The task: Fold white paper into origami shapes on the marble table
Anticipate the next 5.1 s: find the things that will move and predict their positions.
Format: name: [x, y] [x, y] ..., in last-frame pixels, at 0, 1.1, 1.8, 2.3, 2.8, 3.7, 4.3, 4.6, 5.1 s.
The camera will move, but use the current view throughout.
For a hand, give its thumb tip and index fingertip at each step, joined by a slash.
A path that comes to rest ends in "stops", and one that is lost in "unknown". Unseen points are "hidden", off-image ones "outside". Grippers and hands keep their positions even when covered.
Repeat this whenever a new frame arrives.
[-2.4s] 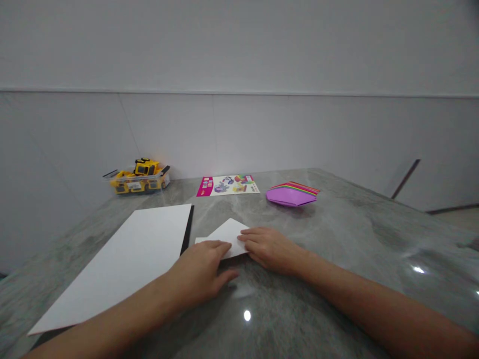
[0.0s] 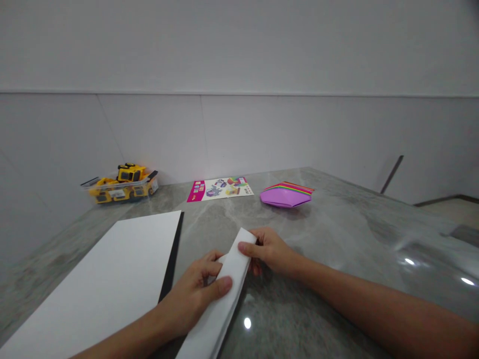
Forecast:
folded white paper: [223, 294] [219, 303] [218, 308] [215, 310] [214, 312] [223, 305] [223, 301] [223, 299] [224, 291]
left hand: [237, 279]/[239, 297] [234, 265]/[243, 293] [233, 270]/[247, 290] [236, 264]/[254, 285] [233, 264]/[251, 280] [226, 262]/[226, 284] [214, 254]/[212, 276] [214, 249]/[212, 270] [218, 257]/[220, 273]
right hand: [237, 247]/[244, 259] [233, 253]/[243, 295] [234, 244]/[247, 287] [234, 256]/[248, 293] [232, 252]/[246, 287] [225, 269]/[245, 304] [218, 278]/[244, 311] [221, 279]/[247, 309] [222, 277]/[247, 308]

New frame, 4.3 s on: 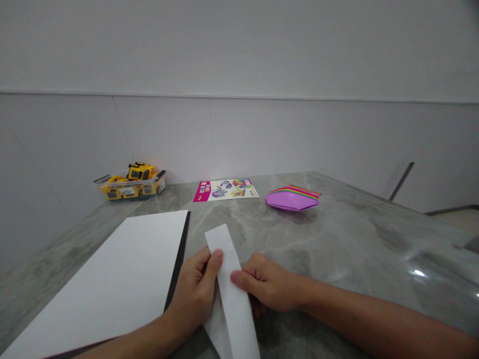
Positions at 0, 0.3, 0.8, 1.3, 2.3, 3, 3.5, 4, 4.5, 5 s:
folded white paper: [232, 299] [232, 297] [233, 290] [227, 280] [222, 270] [219, 260] [220, 263] [221, 270] [220, 295] [226, 295]
left hand: [224, 253]/[221, 275] [224, 248]/[221, 269] [228, 257]/[229, 272] [220, 250]/[221, 266] [211, 242]/[212, 258] [207, 239]/[209, 252] [208, 240]/[210, 252] [208, 234]/[215, 249] [217, 237]/[216, 265] [225, 247]/[217, 278]
right hand: [229, 277]/[253, 311] [230, 278]/[255, 309] [232, 276]/[255, 308] [232, 279]/[259, 309] [236, 289]/[266, 319] [243, 288]/[280, 320] [246, 299]/[280, 315] [246, 330]/[277, 320] outside [226, 309]/[248, 345]

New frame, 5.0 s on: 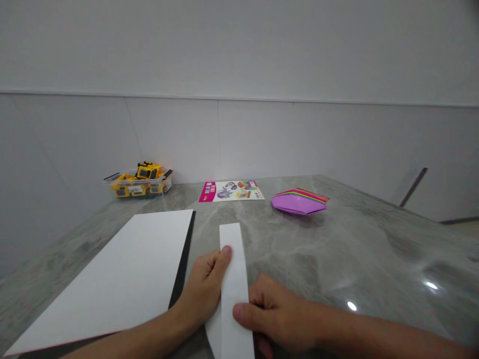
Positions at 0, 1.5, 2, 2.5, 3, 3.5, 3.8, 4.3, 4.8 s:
folded white paper: [233, 296] [237, 318] [238, 320] [237, 322] [238, 299] [246, 277] [242, 278] [238, 279] [235, 278]
left hand: [233, 247]/[223, 278] [249, 270]/[263, 319] [253, 278]/[264, 329] [251, 283]/[227, 313] [238, 257]/[237, 265] [251, 292]/[252, 244] [249, 289]/[247, 241] [238, 290]/[237, 231] [225, 273]/[232, 231]
right hand: [234, 310]/[254, 348] [246, 292]/[269, 333] [250, 292]/[272, 327] [256, 278]/[279, 307] [240, 296]/[256, 315] [250, 270]/[245, 269] [248, 274]/[249, 276] [248, 276]/[244, 244] [255, 268]/[245, 239]

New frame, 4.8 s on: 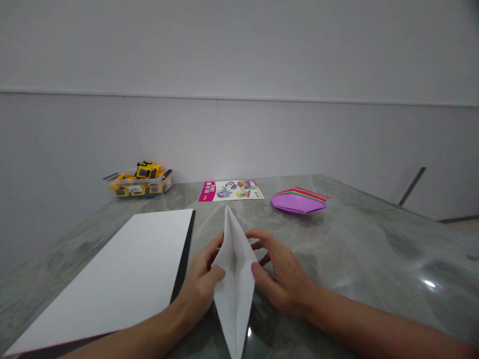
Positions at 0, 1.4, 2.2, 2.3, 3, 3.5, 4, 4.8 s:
folded white paper: [235, 277] [263, 266] [262, 267] [256, 273] [250, 288] [264, 300] [265, 308] [267, 310]
left hand: [226, 272]/[232, 231] [243, 279]/[246, 245] [234, 262]/[234, 231] [238, 260]/[234, 228] [245, 258]/[251, 243] [252, 253]/[237, 276] [262, 269]/[242, 291] [261, 285]/[242, 290]
right hand: [255, 267]/[246, 238] [258, 265]/[249, 263] [260, 235]/[259, 250] [260, 242]/[257, 252] [266, 257]/[246, 234] [267, 260]/[261, 274] [274, 294]/[263, 294] [263, 263]/[249, 270]

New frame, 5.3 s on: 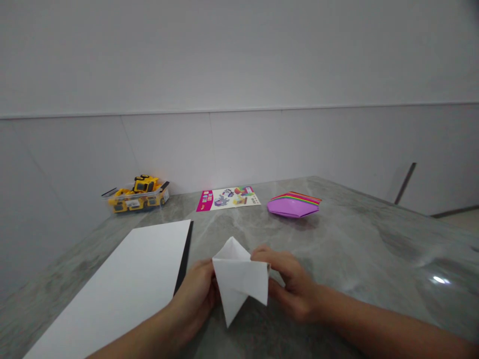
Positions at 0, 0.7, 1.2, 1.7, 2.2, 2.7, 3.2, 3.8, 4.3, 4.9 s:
folded white paper: [238, 278] [246, 289] [249, 292] [249, 292] [250, 303] [248, 313] [247, 314] [251, 288] [249, 293] [244, 311]
left hand: [225, 263]/[226, 260] [230, 292]/[238, 270] [229, 293]/[240, 295] [233, 290]/[238, 283] [230, 278]/[240, 252] [233, 278]/[237, 253] [233, 276]/[241, 253] [239, 275]/[224, 241] [243, 275]/[249, 266] [242, 276]/[239, 253]
right hand: [262, 283]/[255, 283] [248, 279]/[258, 287] [255, 287]/[270, 293] [249, 266]/[256, 274] [249, 264]/[253, 282] [248, 271]/[238, 263] [248, 274]/[233, 257] [257, 256]/[244, 242] [252, 253]/[242, 247] [242, 281]/[231, 268]

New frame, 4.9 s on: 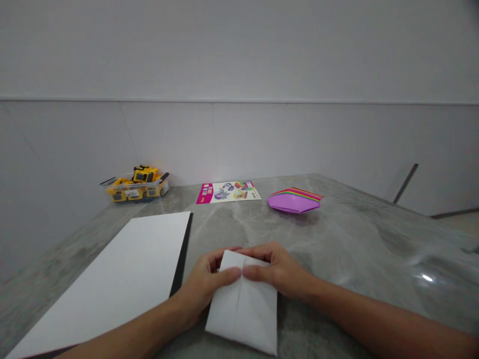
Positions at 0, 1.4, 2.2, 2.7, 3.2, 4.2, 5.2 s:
folded white paper: [244, 301] [230, 242] [221, 241] [223, 258] [231, 267] [225, 257] [229, 291]
left hand: [243, 268]/[239, 245] [227, 255]/[227, 250] [218, 249]/[220, 249] [218, 244]/[217, 262] [226, 253]/[224, 268] [211, 243]/[214, 242] [217, 247]/[224, 268]
right hand: [243, 272]/[231, 259] [244, 228]/[245, 241] [239, 249]/[244, 263] [232, 263]/[241, 291] [238, 260]/[244, 273] [238, 257]/[243, 268] [239, 257]/[240, 270]

